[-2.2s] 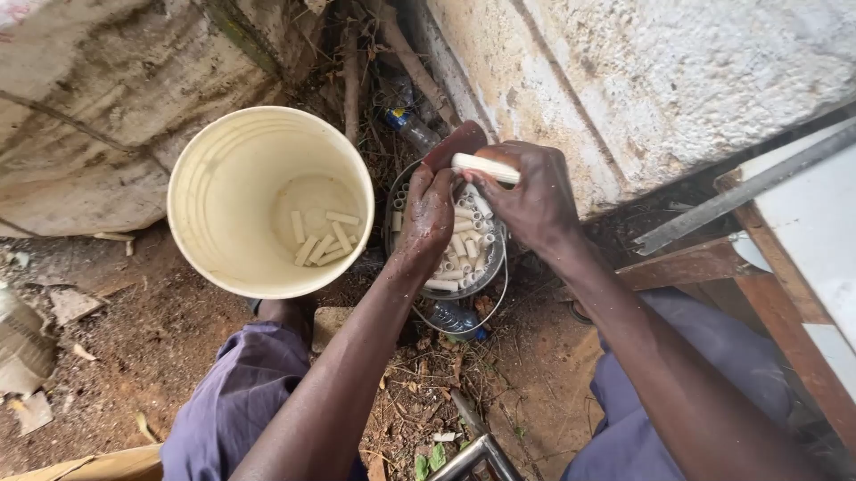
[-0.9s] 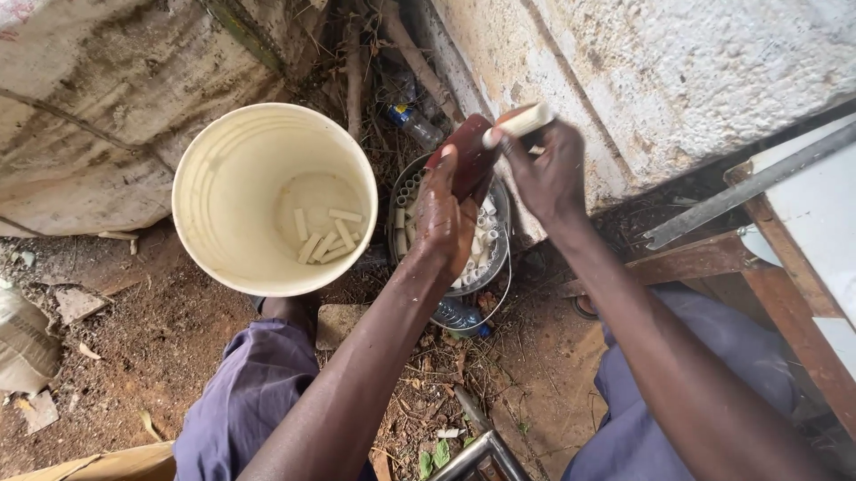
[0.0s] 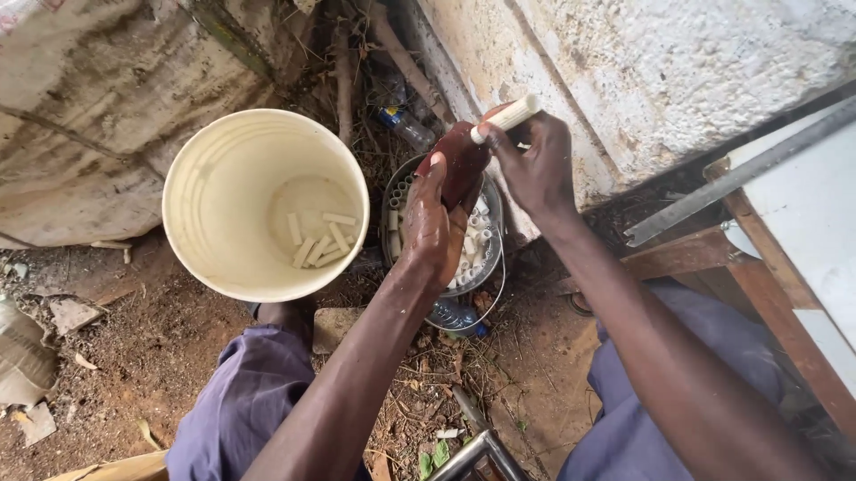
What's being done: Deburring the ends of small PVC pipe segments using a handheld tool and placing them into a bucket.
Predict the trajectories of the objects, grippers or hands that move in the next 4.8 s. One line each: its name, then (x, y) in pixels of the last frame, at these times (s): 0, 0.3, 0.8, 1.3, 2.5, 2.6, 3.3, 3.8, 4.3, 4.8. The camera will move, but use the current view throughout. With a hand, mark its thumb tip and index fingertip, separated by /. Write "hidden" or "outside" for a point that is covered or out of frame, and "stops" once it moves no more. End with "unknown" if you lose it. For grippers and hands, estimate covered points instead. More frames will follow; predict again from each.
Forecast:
dark red sandpaper piece: (459, 159) (439, 161) (448, 147) (441, 148) (442, 143) (433, 138) (449, 137) stops
short white PVC pipe segment: (506, 119) (498, 133) (486, 151) (467, 172) (489, 148) (457, 174) (485, 156) (482, 151) (481, 157) (496, 153)
left hand: (430, 159)/(441, 168) (414, 158)/(427, 165) (436, 141)/(453, 142) (422, 158)/(440, 151) (429, 134)/(432, 129) (416, 151)/(420, 159) (433, 156)/(430, 150) (419, 155)/(426, 147) (431, 141)/(440, 138) (432, 142)/(439, 136)
right hand: (497, 136)/(501, 139) (512, 120)/(493, 122) (467, 160)/(481, 145) (448, 179)/(451, 163) (481, 155)/(486, 140) (449, 187)/(456, 149) (467, 167)/(473, 160) (488, 141)/(484, 166) (470, 163)/(478, 158) (490, 170)/(490, 164)

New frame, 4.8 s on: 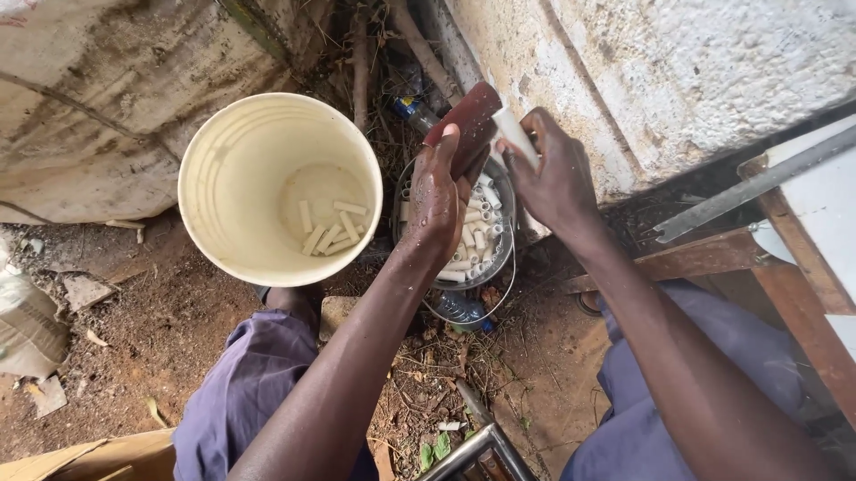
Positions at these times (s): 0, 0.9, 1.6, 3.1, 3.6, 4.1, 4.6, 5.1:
dark red sandpaper piece: (468, 123) (473, 129) (468, 138) (450, 126) (464, 120) (451, 128) stops
short white PVC pipe segment: (516, 138) (529, 129) (499, 148) (502, 138) (499, 151) (489, 149) (502, 150) (500, 162)
left hand: (451, 124)/(457, 119) (456, 128)/(462, 123) (455, 142)/(472, 126) (425, 118)/(438, 119) (439, 117)/(445, 112) (427, 125)/(440, 123) (424, 111)/(441, 110) (433, 115)/(451, 120)
right hand: (509, 155)/(509, 150) (538, 115)/(516, 126) (486, 150)/(490, 144) (494, 148)/(492, 137) (488, 155)/(489, 153) (476, 165)/(485, 153) (468, 157)/(475, 159) (492, 177)/(491, 159)

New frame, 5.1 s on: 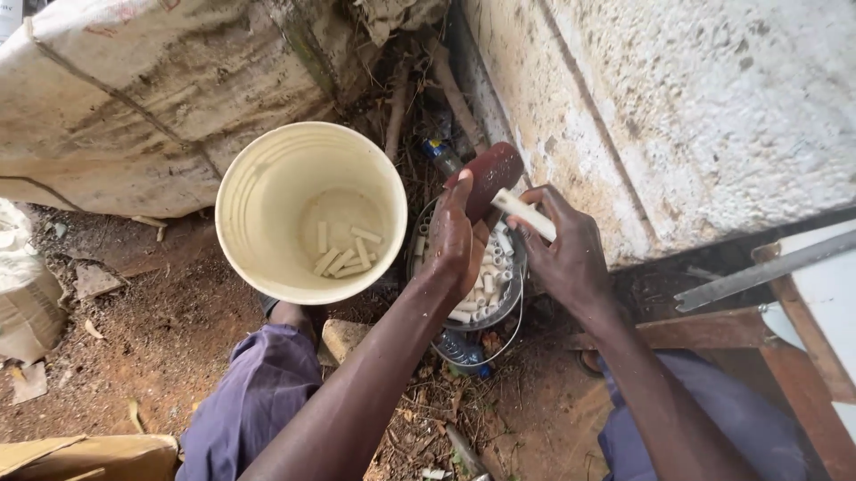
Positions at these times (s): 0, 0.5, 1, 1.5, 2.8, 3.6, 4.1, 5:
dark red sandpaper piece: (488, 176) (483, 180) (479, 186) (493, 190) (492, 183) (504, 185) stops
short white PVC pipe segment: (524, 215) (513, 215) (510, 225) (519, 232) (543, 193) (533, 203) (525, 205) (530, 200)
left hand: (468, 165)/(482, 171) (461, 170)/(479, 179) (457, 189)/(477, 176) (479, 178)/(489, 184) (471, 193)/(481, 192) (480, 231)/(491, 191) (493, 196)/(487, 207) (511, 190)/(496, 192)
right hand: (515, 228)/(516, 211) (504, 230)/(510, 206) (502, 222)/(507, 215) (512, 243)/(505, 227) (534, 194)/(530, 192) (552, 187)/(514, 212) (519, 203)/(518, 201) (556, 192)/(533, 198)

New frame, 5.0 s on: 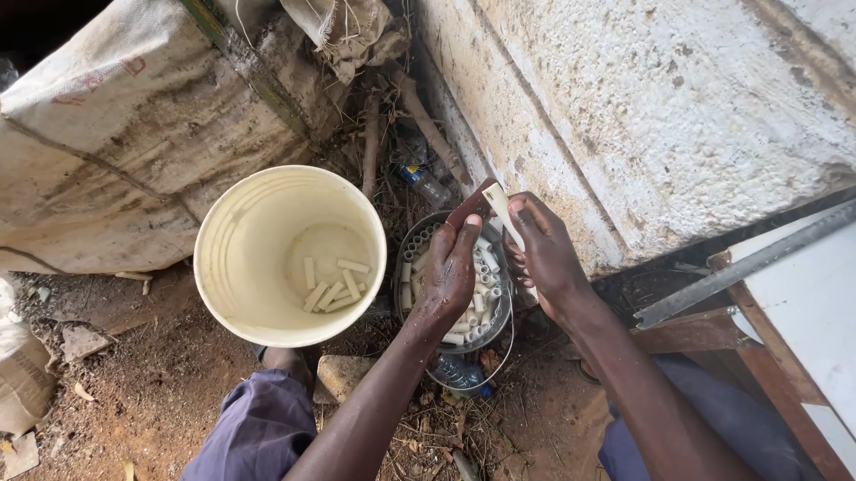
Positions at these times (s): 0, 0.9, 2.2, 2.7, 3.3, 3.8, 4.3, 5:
dark red sandpaper piece: (472, 207) (466, 209) hidden hidden hidden hidden (465, 305) (477, 287)
short white PVC pipe segment: (506, 216) (486, 230) hidden (461, 303) (421, 261) (354, 273) stops
left hand: (479, 214)/(468, 215) (475, 216)/(468, 223) (458, 299)/(456, 301) (459, 300)/(464, 295) (470, 317)/(468, 321) (457, 289)/(458, 311) (454, 295)/(451, 301) (447, 282)/(446, 282)
right hand: (525, 209)/(505, 216) (481, 242)/(479, 233) (473, 303)/(474, 301) (453, 290)/(449, 307) (415, 255)/(416, 246) (455, 292)/(458, 277) (460, 251)/(472, 243) (455, 253)/(452, 275)

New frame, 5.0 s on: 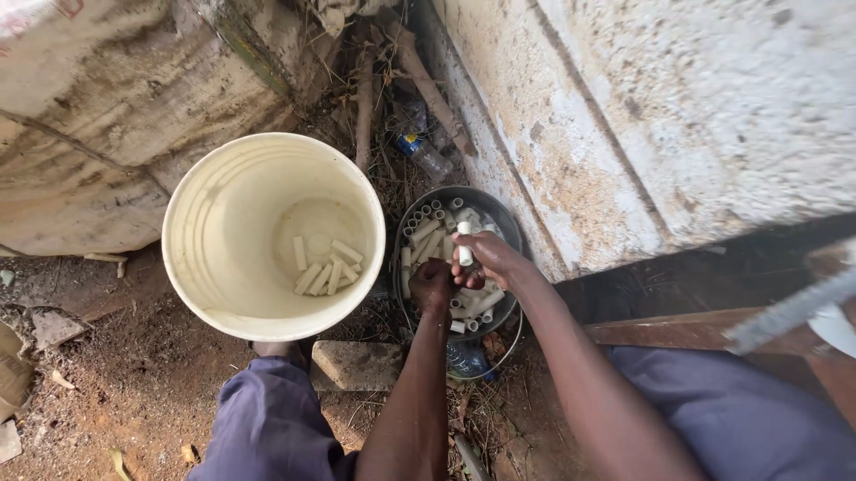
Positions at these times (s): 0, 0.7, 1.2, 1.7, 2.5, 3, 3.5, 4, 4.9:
dark red sandpaper piece: (482, 272) (516, 233) (492, 216) (492, 222) (467, 199) (468, 193) (480, 209) (481, 208) (460, 188)
short white PVC pipe segment: (464, 244) (544, 234) (536, 225) (532, 206) (539, 210) (532, 198) (527, 206) (528, 192) (503, 207)
left hand: (446, 266)/(445, 267) (532, 235)/(530, 210) (510, 206)/(503, 194) (514, 215)/(507, 211) (469, 232)/(466, 216) (472, 217)/(477, 221) (474, 206)/(490, 204) (458, 203)/(489, 204) (440, 177)/(464, 169)
right hand: (455, 236)/(453, 259) (547, 241)/(540, 246) (524, 229)/(510, 211) (509, 206)/(510, 195) (527, 215)/(535, 182) (513, 206)/(511, 195) (516, 212)/(512, 201) (515, 193)/(516, 191) (510, 197)/(492, 225)

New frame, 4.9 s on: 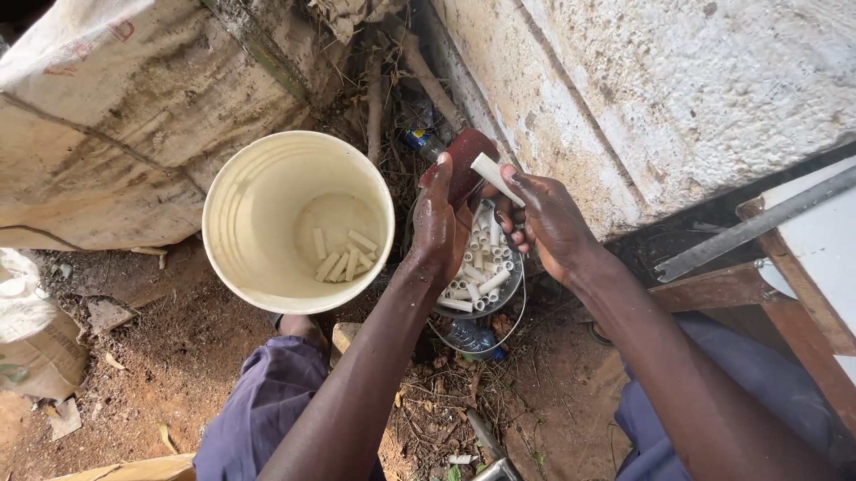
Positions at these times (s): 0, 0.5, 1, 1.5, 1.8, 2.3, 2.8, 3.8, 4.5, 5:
dark red sandpaper piece: (463, 163) (463, 174) (459, 165) (467, 166) (462, 165) (471, 163) (466, 182) (479, 168) (486, 177) (479, 179)
short white PVC pipe segment: (499, 179) (506, 173) (507, 172) (518, 177) (512, 178) (505, 191) (503, 187) (524, 172) (558, 153) (529, 163)
left hand: (444, 153)/(466, 146) (446, 158)/(466, 156) (439, 148)/(448, 149) (453, 158)/(456, 163) (445, 155)/(450, 160) (460, 150)/(464, 152) (464, 174)/(468, 174) (472, 171)/(470, 164) (476, 175)/(466, 173) (475, 171)/(489, 168)
right hand: (504, 170)/(490, 196) (498, 175)/(501, 178) (513, 163)/(496, 186) (515, 182)/(522, 175) (496, 183)/(508, 180) (491, 187)/(492, 194) (486, 190)/(489, 188) (520, 176)/(523, 167) (547, 152)/(546, 138) (525, 157)/(522, 159)

